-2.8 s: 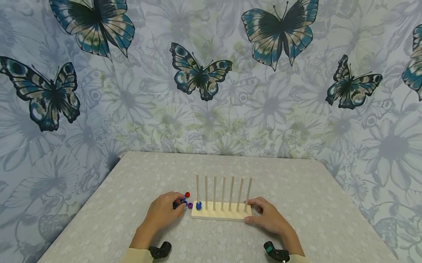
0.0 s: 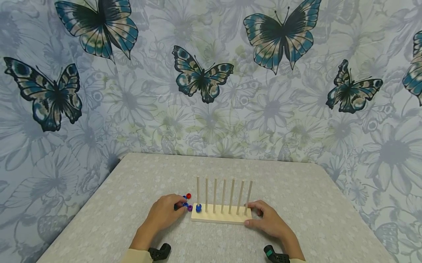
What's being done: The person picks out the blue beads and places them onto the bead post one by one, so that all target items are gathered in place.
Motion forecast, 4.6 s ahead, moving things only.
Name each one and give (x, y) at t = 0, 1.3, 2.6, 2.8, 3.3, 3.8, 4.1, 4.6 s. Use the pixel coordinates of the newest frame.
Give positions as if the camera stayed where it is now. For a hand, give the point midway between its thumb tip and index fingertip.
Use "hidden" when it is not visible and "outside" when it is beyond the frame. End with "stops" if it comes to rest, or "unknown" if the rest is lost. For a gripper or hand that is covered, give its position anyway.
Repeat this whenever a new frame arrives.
blue bead: (186, 205) (185, 198) (184, 189) (183, 187) (182, 183) (183, 178) (184, 174) (189, 172)
left hand: (182, 205) (182, 199) (179, 190) (179, 188) (178, 183) (180, 179) (180, 175) (185, 173)

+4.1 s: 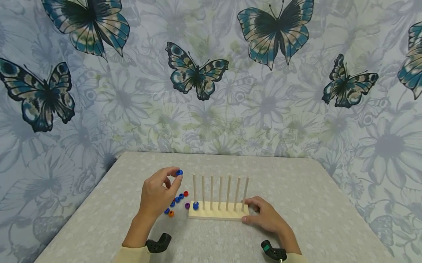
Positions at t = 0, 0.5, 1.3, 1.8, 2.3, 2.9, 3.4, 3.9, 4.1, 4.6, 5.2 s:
blue bead: (179, 172) (184, 170) (191, 171) (193, 173) (194, 175) (194, 176) (196, 203) stops
left hand: (176, 174) (180, 171) (188, 172) (190, 173) (190, 175) (190, 177) (174, 180) (165, 192) (166, 198) (167, 202) (165, 206)

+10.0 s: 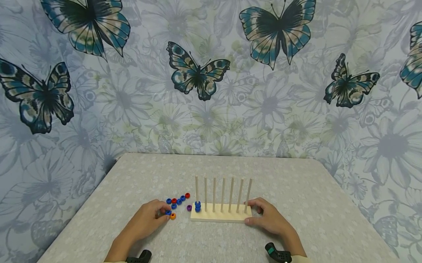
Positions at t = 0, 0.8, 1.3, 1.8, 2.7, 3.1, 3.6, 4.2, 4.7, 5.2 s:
blue bead: (168, 213) (168, 213) (167, 212) (166, 207) (165, 197) (168, 192) (168, 183) (172, 171) (180, 168) (185, 167)
left hand: (166, 213) (165, 214) (165, 212) (163, 208) (162, 197) (165, 192) (165, 183) (169, 171) (177, 168) (182, 168)

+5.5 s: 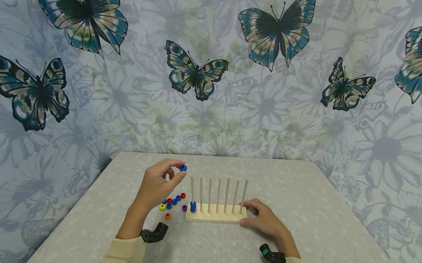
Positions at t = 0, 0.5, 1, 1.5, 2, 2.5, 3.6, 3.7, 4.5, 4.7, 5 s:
blue bead: (183, 168) (187, 170) (190, 171) (192, 173) (194, 174) (195, 175) (195, 176) (195, 177) (195, 178) (195, 201) (195, 201)
left hand: (180, 169) (184, 170) (187, 171) (189, 173) (190, 174) (191, 175) stops

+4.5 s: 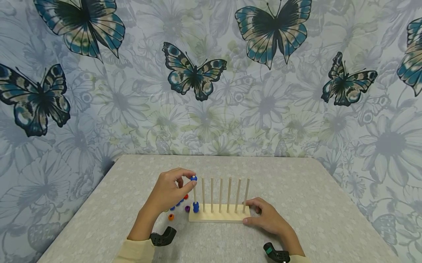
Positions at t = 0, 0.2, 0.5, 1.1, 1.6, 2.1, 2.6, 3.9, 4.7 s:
blue bead: (194, 178) (195, 202) stops
left hand: (191, 180) (191, 179) (190, 179) (187, 175) (180, 172) (174, 174) (167, 183) (162, 195) (168, 204)

